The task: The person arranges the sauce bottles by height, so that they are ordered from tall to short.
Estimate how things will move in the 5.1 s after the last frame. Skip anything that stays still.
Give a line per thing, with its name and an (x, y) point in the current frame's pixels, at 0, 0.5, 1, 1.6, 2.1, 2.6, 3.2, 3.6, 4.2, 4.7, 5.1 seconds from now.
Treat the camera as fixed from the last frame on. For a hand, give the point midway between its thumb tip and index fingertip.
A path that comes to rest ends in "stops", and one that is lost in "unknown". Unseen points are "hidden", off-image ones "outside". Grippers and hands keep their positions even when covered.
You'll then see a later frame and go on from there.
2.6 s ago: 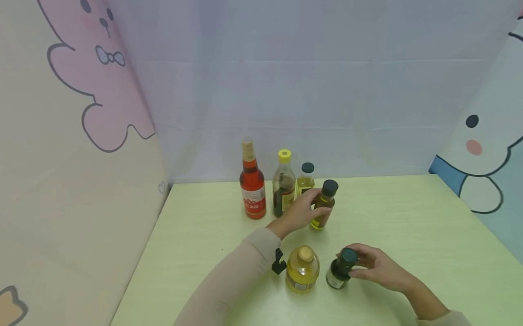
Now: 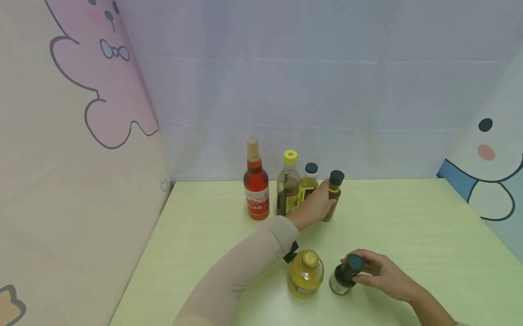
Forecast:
left hand: (333, 189) (330, 186) (330, 193) (331, 201) (324, 210) (311, 216) (306, 232) (306, 241) (307, 263) (307, 268) (307, 271)

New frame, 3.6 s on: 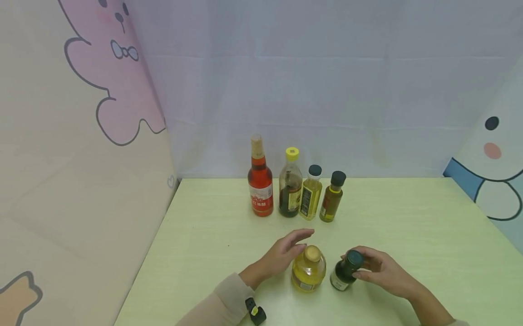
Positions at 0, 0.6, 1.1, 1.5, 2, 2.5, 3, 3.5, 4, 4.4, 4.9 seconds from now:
round yellow oil bottle with gold cap: (309, 269) (309, 269) (309, 268) (309, 269) (309, 268) (313, 261) (319, 253) (327, 240) (337, 233) (343, 228) (349, 226)
left hand: (308, 237) (310, 259) (309, 264) (309, 267) (310, 267) (315, 259) (321, 249) (328, 237) (337, 230) (343, 227) (350, 224)

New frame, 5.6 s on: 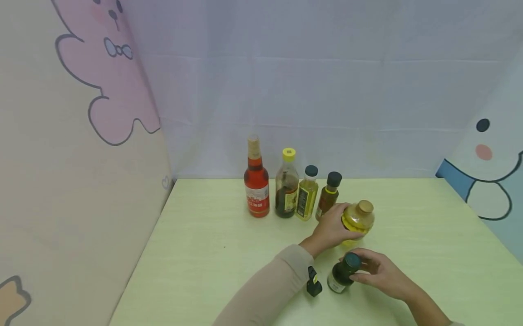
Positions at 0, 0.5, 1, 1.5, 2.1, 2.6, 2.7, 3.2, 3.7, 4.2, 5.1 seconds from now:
round yellow oil bottle with gold cap: (357, 222) (359, 219) (357, 214) (359, 210) (358, 210) stops
short dark bottle with green cap: (343, 273) (343, 273) (344, 274) (348, 274) (354, 268) (371, 245) (372, 242) (381, 226) (381, 219) (381, 213) (379, 211)
left hand: (357, 221) (360, 219) (358, 214) (359, 211) (358, 210) (358, 210) (358, 210) (358, 210) (359, 210) (358, 211) (357, 206)
right hand: (347, 265) (347, 267) (348, 267) (351, 266) (359, 259) (376, 238) (378, 235) (386, 219) (386, 211) (384, 206) (382, 204)

